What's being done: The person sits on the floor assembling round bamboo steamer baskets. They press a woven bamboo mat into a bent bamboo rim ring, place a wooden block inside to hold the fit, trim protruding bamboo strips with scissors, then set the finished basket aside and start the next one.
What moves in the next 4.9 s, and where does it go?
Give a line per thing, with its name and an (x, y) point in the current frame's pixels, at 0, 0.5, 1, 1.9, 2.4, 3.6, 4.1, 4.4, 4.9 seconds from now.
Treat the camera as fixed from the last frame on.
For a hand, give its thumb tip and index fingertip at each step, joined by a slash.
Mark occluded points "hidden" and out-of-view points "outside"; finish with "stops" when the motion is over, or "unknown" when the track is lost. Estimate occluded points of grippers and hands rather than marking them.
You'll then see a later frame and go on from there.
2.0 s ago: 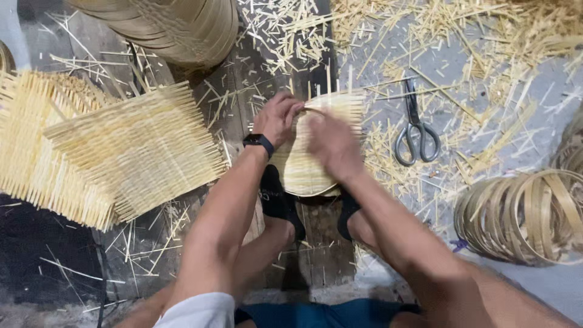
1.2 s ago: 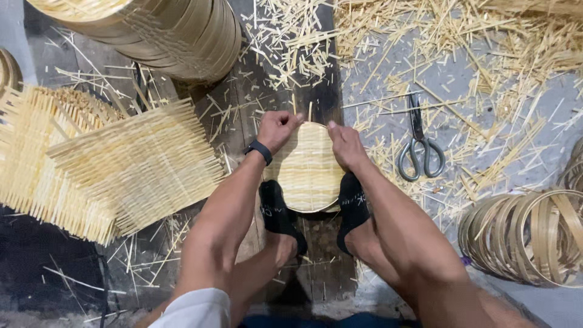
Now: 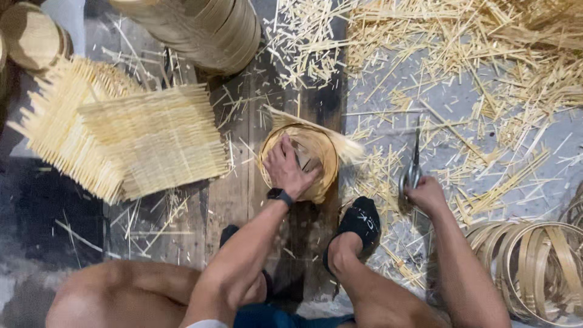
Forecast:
round woven bamboo basket: (299, 162) (306, 164) (308, 158) (316, 158) (314, 160) (317, 166) stops
round wooden block with handle: (301, 162) (308, 167) (311, 161) (318, 161) (315, 164) (318, 169) stops
large metal scissors: (414, 169) (406, 174) (406, 187) (375, 168) (382, 158) (377, 156) (378, 153) (363, 155) (372, 155)
left hand: (320, 169)/(285, 132) (315, 190)/(314, 142) (324, 184)/(319, 135) (338, 182)/(317, 138) (327, 190)/(325, 144) (331, 197)/(343, 158) (337, 173)/(299, 139) (339, 185)/(321, 141) (325, 202)/(342, 160)
right hand: (401, 187)/(415, 185) (388, 199)/(411, 192) (385, 209)/(394, 209) (376, 181)/(396, 177) (386, 164)/(398, 160) (381, 163)/(397, 156) (383, 169)/(403, 155) (375, 167)/(391, 162) (385, 163)/(394, 154)

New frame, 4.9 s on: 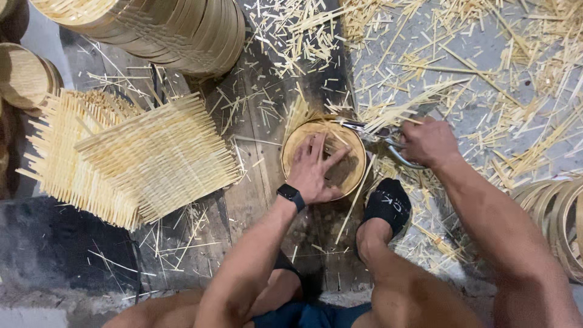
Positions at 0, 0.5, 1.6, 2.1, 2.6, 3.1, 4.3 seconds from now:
round woven bamboo basket: (323, 160) (323, 156) (325, 156) (322, 156) (332, 164) (332, 162) (325, 130)
round wooden block with handle: (325, 161) (325, 157) (326, 158) (323, 159) (330, 166) (330, 166) (336, 139)
large metal scissors: (383, 135) (385, 136) (391, 129) (432, 100) (446, 115) stops
left hand: (339, 193)/(351, 148) (354, 164)/(316, 130) (331, 190)/(348, 149) (337, 173)/(349, 151) (327, 126)/(323, 123) (289, 137)/(283, 131) (302, 169)/(300, 148)
right hand: (397, 140)/(406, 129) (393, 146)/(410, 132) (394, 144)/(413, 124) (420, 119)/(449, 115) (366, 149)/(370, 145) (370, 164)/(372, 162) (359, 166)/(379, 133)

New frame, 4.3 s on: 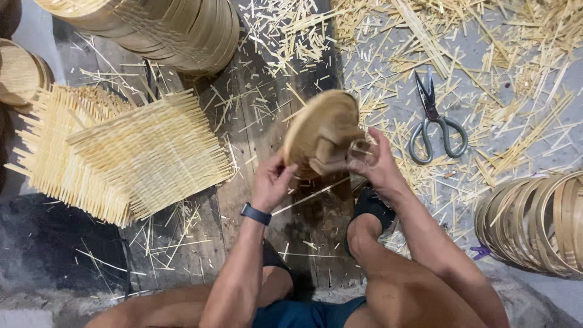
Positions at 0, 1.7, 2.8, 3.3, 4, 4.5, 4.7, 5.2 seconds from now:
round woven bamboo basket: (317, 129) (263, 1) outside outside (28, 24) hidden hidden hidden
round wooden block with handle: (328, 138) (393, 152) (358, 155) (308, 99) (243, 49) (241, 47) (242, 48) (246, 49)
tall stack of bamboo baskets: (146, 32) (146, 32) (146, 32) (172, 22) (86, 27) (48, 24) (39, 21) (63, 23)
left hand: (294, 168)/(293, 147) (251, 88)/(261, 72) (128, 3)/outside (257, 72)/(263, 44) (171, 42)/(168, 13) (138, 37)/(127, 5) (131, 39)/(120, 10) (143, 39)/(140, 7)
right hand: (350, 164)/(369, 133) (416, 160)/(417, 140) (363, 155)/(383, 125) (304, 127)/(296, 77) (241, 83)/(226, 33) (243, 84)/(230, 37) (246, 85)/(234, 39) (249, 82)/(233, 33)

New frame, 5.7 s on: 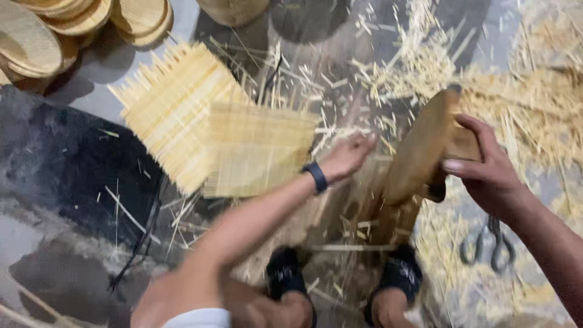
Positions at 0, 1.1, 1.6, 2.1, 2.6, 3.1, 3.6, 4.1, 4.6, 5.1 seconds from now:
square woven bamboo mat: (260, 150) (383, 192) (383, 210) (375, 210) (381, 218) stops
bamboo rim ring: hidden hidden hidden hidden outside outside outside (419, 321) (408, 232) (404, 224)
left hand: (376, 135)/(368, 127) (343, 222)/(344, 218) (323, 193)/(311, 185) (318, 195)/(313, 193) (301, 190)/(289, 176) (297, 168)/(285, 157) (456, 269)/(453, 259) (382, 204)/(380, 245) (350, 168)/(357, 181) (346, 175)/(347, 195)
right hand: (444, 165)/(451, 120) (438, 225)/(422, 218) (407, 222)/(413, 216) (400, 221)/(412, 216) outside outside (489, 310)/(510, 308) (399, 260)/(408, 255) (519, 220)/(480, 219) (489, 219)/(457, 224)

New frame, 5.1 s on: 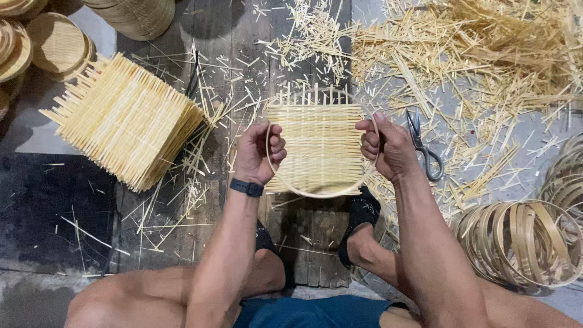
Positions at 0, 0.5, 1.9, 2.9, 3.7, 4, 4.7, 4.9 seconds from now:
square woven bamboo mat: (314, 149) (314, 149) (314, 149) (316, 144) (327, 147) (327, 147) (318, 161) (318, 155)
bamboo rim ring: (322, 143) (327, 184) (315, 153) (320, 156) (323, 156) (323, 156) (318, 165) (318, 158)
left hand: (265, 119)/(270, 134) (296, 143)/(291, 162) (279, 150)/(275, 146) (312, 127)/(310, 114) (314, 122)/(313, 118) (311, 122)/(311, 122) (310, 124)/(304, 133) (319, 134)/(311, 125)
right hand: (380, 114)/(362, 129) (345, 133)/(354, 150) (351, 143)/(356, 141) (302, 190)/(304, 157) (308, 188)/(302, 165) (303, 197)/(299, 166) (333, 126)/(331, 131) (373, 110)/(370, 110)

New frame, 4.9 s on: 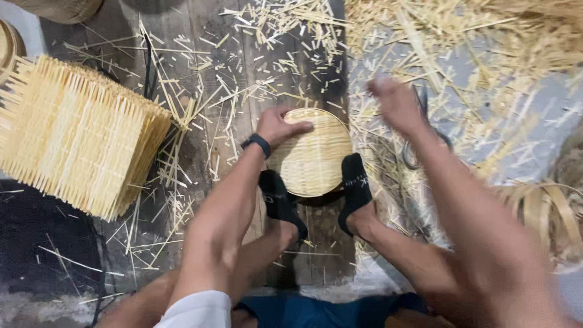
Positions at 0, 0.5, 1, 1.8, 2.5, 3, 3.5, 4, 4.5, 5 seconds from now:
round wooden block with handle: hidden (306, 149) (308, 152) (314, 160) (309, 157) (312, 153) (314, 155) (314, 146) (323, 145) (326, 149)
large metal scissors: (424, 129) (424, 129) (415, 142) (388, 157) (357, 168) (389, 172) (363, 165) (392, 191) (386, 160) (378, 142)
square woven bamboo mat: (312, 152) (304, 148) (306, 153) (313, 160) (306, 158) (311, 155) (312, 156) (313, 146) (321, 146) (324, 148)
bamboo rim ring: (312, 152) (307, 150) (308, 152) (314, 160) (307, 158) (312, 153) (313, 155) (316, 146) (324, 145) (327, 149)
left hand: (312, 124)/(301, 112) (300, 183)/(305, 165) (330, 170)/(303, 128) (315, 182)/(325, 140) (298, 175)/(303, 136) (326, 172)/(307, 128) (328, 168)/(304, 129) (332, 145)/(282, 144) (347, 142)/(311, 131) (353, 155)/(332, 132)
right hand: (374, 89)/(370, 88) (421, 151)/(429, 143) (402, 165)/(408, 161) (369, 171)/(374, 176) (346, 180)/(359, 194) (380, 183)/(396, 182) (352, 170)/(359, 189) (384, 202)/(399, 193) (384, 170)/(400, 169) (383, 156)/(403, 149)

